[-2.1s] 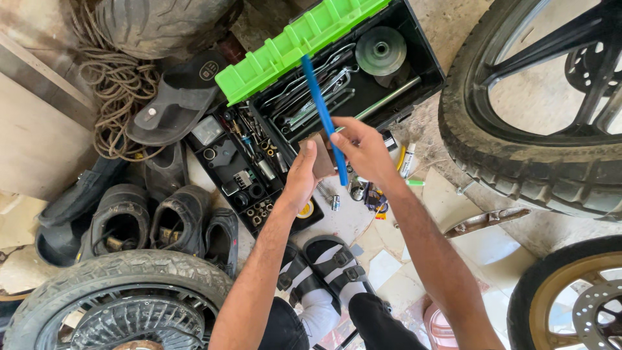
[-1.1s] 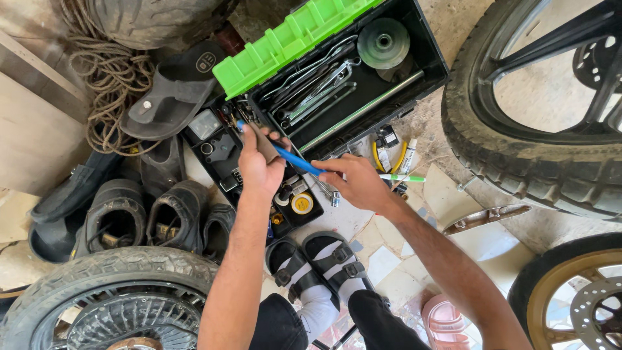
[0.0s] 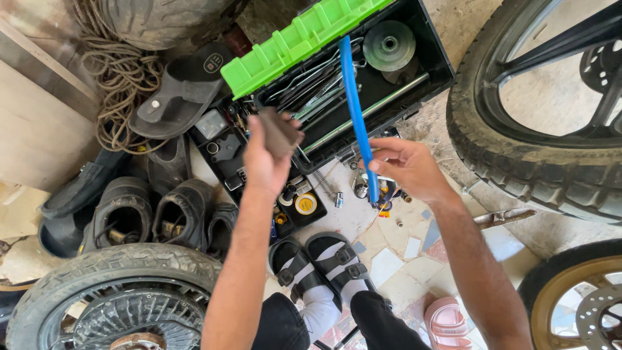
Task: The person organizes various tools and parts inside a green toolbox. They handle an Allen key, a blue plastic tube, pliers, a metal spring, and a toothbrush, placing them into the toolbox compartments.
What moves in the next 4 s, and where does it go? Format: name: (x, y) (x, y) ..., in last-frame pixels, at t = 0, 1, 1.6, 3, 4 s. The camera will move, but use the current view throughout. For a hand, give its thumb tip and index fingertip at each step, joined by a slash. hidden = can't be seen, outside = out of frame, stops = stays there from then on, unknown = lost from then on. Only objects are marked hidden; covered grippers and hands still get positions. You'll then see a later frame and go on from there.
blue plastic tube: (358, 122) (367, 127) (385, 105) (355, 115) (344, 133)
folded brown sandpaper: (279, 133) (337, 161) (324, 156) (296, 150) (305, 152)
left hand: (251, 119)/(273, 110) (350, 163)/(338, 165) (335, 159)/(323, 160) (308, 150)/(297, 150) (316, 153)/(306, 153)
right hand: (372, 166)/(365, 145) (364, 130)/(364, 140) (414, 75)/(407, 93) (375, 84)/(378, 102) (367, 117)/(381, 106)

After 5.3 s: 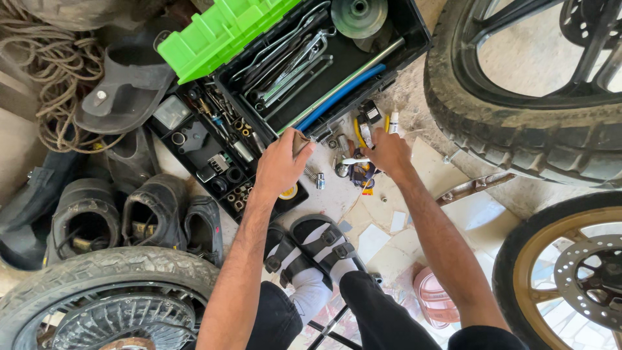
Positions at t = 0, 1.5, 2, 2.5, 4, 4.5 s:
folded brown sandpaper: (300, 142) (342, 151) (352, 153) (363, 159) (367, 244) (373, 252)
yellow-handled pliers: (370, 136) (389, 152) (409, 167) (409, 190) (404, 244) (411, 242)
green and white toothbrush: (363, 160) (341, 138) stops
left hand: (313, 146)/(300, 140) (358, 156)/(341, 149) (366, 161)/(355, 151) (381, 157)/(380, 147) (393, 226)/(377, 249) (410, 242)/(399, 227)
right hand: (363, 152)/(376, 143) (380, 158)/(390, 155) (393, 176)/(395, 164) (397, 191)/(399, 181) (405, 188)/(404, 177) (417, 214)/(400, 189)

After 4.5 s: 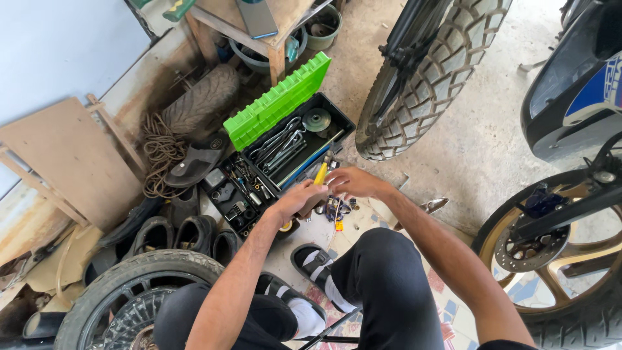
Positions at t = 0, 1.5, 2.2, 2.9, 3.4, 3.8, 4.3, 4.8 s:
folded brown sandpaper: (309, 204) (249, 133) (213, 144) (204, 152) (223, 141) (214, 155) (206, 177) (204, 160)
yellow-handled pliers: (320, 178) (232, 143) (194, 142) (176, 136) (200, 141) (189, 148) (172, 155) (199, 169)
left hand: (324, 186)/(323, 192) (237, 158)/(238, 138) (201, 154)/(208, 137) (181, 153)/(193, 137) (197, 152)/(217, 151) (184, 152)/(198, 161) (154, 152)/(177, 141) (192, 157)/(209, 145)
right hand: (336, 190)/(326, 181) (243, 123)/(256, 116) (209, 150)/(204, 130) (204, 161)/(198, 134) (206, 143)/(212, 145) (198, 145)/(197, 160) (186, 170)/(190, 183) (197, 165)/(196, 145)

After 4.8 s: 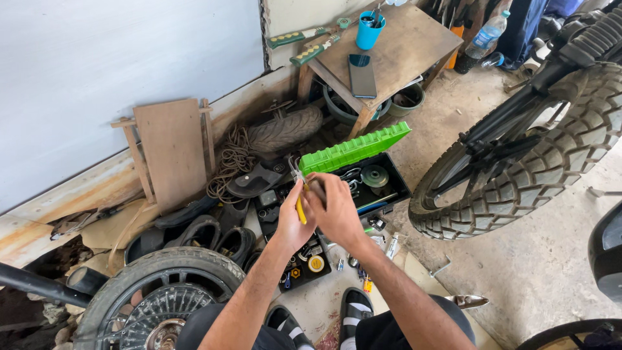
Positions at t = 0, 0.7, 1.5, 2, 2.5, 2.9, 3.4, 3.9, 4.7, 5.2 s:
folded brown sandpaper: (318, 192) (324, 188) (314, 199) (329, 187) (324, 199) (326, 190) (317, 189) (324, 188) (322, 190) (338, 174)
yellow-handled pliers: (299, 194) (287, 185) (291, 182) (298, 189) (294, 191) (316, 200) (313, 203) (315, 206) (313, 207) (310, 203)
left hand: (298, 182)/(315, 177) (281, 173)/(302, 171) (289, 175)/(304, 186) (311, 185)/(309, 190) (299, 179)/(297, 187) (316, 201)/(319, 188) (319, 208)/(318, 188) (318, 197)/(319, 184) (293, 187)/(324, 193) (292, 185)/(319, 186)
right hand: (311, 193)/(316, 176) (317, 192)/(321, 180) (309, 202)/(311, 191) (318, 186)/(320, 188) (317, 198)/(311, 201) (319, 193)/(319, 179) (320, 196)/(317, 184) (317, 192)/(321, 174) (314, 192)/(320, 183) (329, 178)/(331, 171)

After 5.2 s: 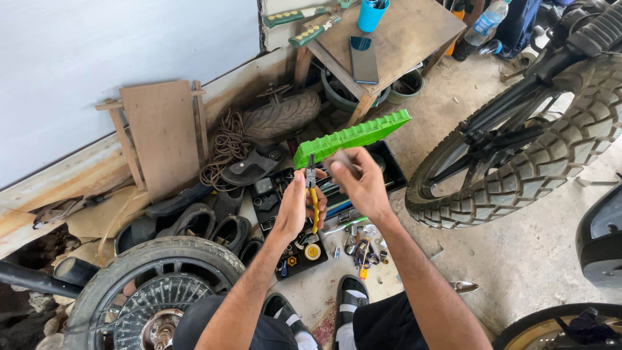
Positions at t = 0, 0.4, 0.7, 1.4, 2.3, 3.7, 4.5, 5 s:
folded brown sandpaper: (341, 163) (334, 174) (335, 173) (338, 181) (328, 183) (327, 189) (335, 178) (343, 169)
yellow-handled pliers: (312, 192) (322, 206) (322, 206) (316, 206) (311, 202) (312, 184) stops
left hand: (295, 174)/(321, 175) (312, 179)/(331, 202) (312, 177)/(331, 203) (305, 174)/(327, 197) (291, 169)/(330, 170) (328, 195)/(322, 186) (328, 198)/(315, 201) (322, 189)/(310, 192)
right hand: (332, 167)/(334, 161) (328, 173)/(336, 164) (330, 173)/(337, 166) (328, 183)/(329, 178) (320, 184)/(321, 175) (319, 191)/(321, 180) (327, 175)/(331, 167) (339, 168)/(336, 168)

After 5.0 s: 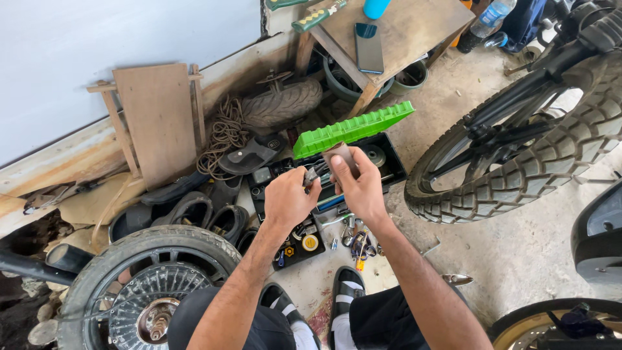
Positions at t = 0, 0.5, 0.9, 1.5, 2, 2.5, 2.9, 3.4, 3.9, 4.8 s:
folded brown sandpaper: (340, 159) (332, 183) (339, 173) (322, 169) (315, 168) (312, 177) (316, 162) (340, 161) (327, 171) (345, 165)
yellow-handled pliers: (309, 178) (308, 177) (305, 177) (310, 180) (306, 177) (307, 177) (308, 178) (308, 178) (307, 178) (299, 185)
left hand: (318, 180)/(306, 182) (317, 182)/(304, 179) (312, 180)/(300, 178) (312, 188)/(301, 184) (307, 186)/(296, 182) (308, 185)/(298, 181) (315, 189)/(304, 184) (329, 188)/(316, 196) (330, 187)/(330, 190) (305, 165)/(314, 180)
right hand: (336, 159)/(333, 159) (338, 161)/(321, 168) (347, 160)/(335, 162) (321, 174)/(325, 161) (318, 176)/(319, 163) (312, 182)/(315, 169) (320, 169)/(322, 160) (336, 159)/(337, 153) (323, 173)/(326, 167) (335, 170)/(338, 157)

